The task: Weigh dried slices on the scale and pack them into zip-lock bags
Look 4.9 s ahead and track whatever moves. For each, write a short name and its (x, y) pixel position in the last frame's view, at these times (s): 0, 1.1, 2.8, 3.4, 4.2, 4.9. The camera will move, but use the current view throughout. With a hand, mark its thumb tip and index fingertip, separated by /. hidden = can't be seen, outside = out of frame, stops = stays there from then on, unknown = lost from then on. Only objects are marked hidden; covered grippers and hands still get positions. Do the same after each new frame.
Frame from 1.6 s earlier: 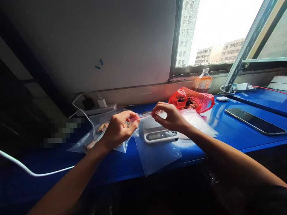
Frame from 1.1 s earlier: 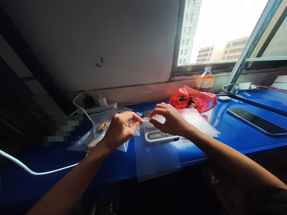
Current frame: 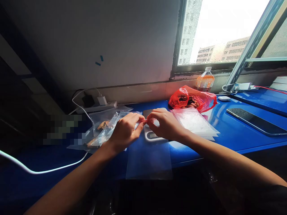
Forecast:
clear zip-lock bag: (149, 150) (159, 147) (195, 118) stops
clear zip-lock bag: (113, 127) (113, 127) hidden (122, 119) (141, 119) (143, 122)
right hand: (150, 123)/(149, 124) (150, 117)/(148, 118) (173, 117)/(167, 114) (155, 107)/(150, 104) (155, 116)/(153, 107) (154, 115)/(152, 107)

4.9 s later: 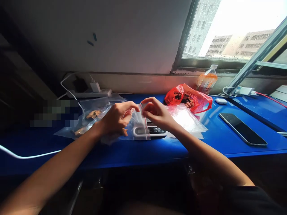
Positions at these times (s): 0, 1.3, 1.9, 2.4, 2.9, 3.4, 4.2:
clear zip-lock bag: (127, 124) (128, 127) (128, 126) (130, 126) (129, 127) (130, 128) (135, 87)
left hand: (130, 114)/(137, 113) (139, 120)/(139, 121) (139, 116)/(140, 118) (139, 117)/(140, 119) (139, 120)/(142, 122) (141, 145)/(150, 116) (109, 55)/(127, 35)
right hand: (143, 114)/(142, 105) (140, 122)/(141, 109) (141, 115)/(146, 110) (145, 115)/(151, 112) (142, 123)/(139, 118) (141, 140)/(138, 114) (162, 118)/(147, 113)

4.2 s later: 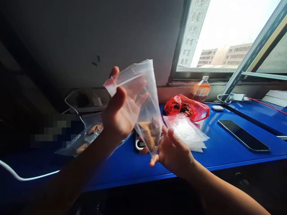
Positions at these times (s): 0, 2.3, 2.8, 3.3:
clear zip-lock bag: (140, 105) (191, 97) (185, 93) (191, 76)
left hand: (122, 83)/(133, 65) (121, 122)/(118, 105) (122, 123)/(121, 107) (130, 127)/(133, 122)
right hand: (166, 131)/(150, 126) (200, 97)/(201, 101) (188, 90)/(187, 93) (200, 74)/(201, 77)

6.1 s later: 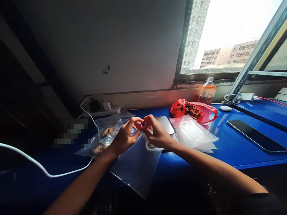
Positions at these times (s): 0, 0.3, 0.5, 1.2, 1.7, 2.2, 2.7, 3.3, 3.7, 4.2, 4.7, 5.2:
clear zip-lock bag: (137, 161) (138, 162) (139, 161) (145, 137) (147, 137) (192, 128) stops
clear zip-lock bag: (117, 136) (117, 136) (117, 136) (117, 136) (117, 136) (117, 136) (124, 146) (138, 149) (139, 149) (137, 148) (137, 150) (136, 153)
left hand: (142, 128)/(143, 123) (143, 128)/(142, 131) (142, 129)/(142, 132) (132, 116)/(131, 120) (132, 117)/(132, 118) (137, 129)/(139, 128) (135, 130)/(136, 132) (144, 134)/(145, 135) (144, 133)/(147, 134) (143, 134)/(145, 135) (144, 131)/(146, 131) (142, 133)/(143, 134)
right hand: (145, 131)/(144, 125) (145, 132)/(144, 121) (146, 132)/(144, 122) (156, 116)/(158, 110) (155, 114)/(154, 117) (191, 109)/(195, 109) (148, 128)/(148, 129) (149, 136)/(147, 129) (149, 133)/(147, 125) (150, 133)/(147, 127) (149, 132)/(146, 124) (148, 134)/(145, 127)

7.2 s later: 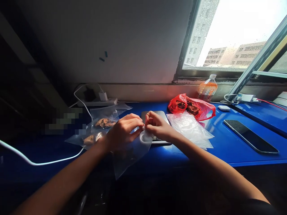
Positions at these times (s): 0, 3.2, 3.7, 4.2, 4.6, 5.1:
clear zip-lock bag: (131, 149) (203, 93) (203, 87) (205, 86) (170, 90) (158, 102)
right hand: (145, 129)/(148, 123) (207, 95)/(207, 91) (211, 81)/(214, 82) (232, 65)/(222, 74) (182, 89)/(182, 94) (184, 94)/(177, 101)

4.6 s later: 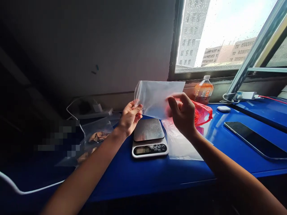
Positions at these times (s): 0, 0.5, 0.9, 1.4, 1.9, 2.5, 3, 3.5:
clear zip-lock bag: (158, 99) (147, 113) (145, 146) (144, 143) (146, 167) (156, 171) (145, 163) (132, 142)
left hand: (143, 107)/(140, 102) (127, 105)/(126, 106) (143, 121)/(139, 124) (131, 121)/(130, 125) (144, 131)/(143, 134) (147, 136)/(147, 140) (141, 130)/(143, 132) (124, 118)/(125, 120)
right hand: (167, 98)/(169, 102) (170, 103)/(166, 110) (154, 119)/(162, 127) (159, 122)/(160, 125) (153, 133)/(145, 124) (151, 136)/(145, 127) (149, 132)/(146, 128) (152, 123)/(156, 122)

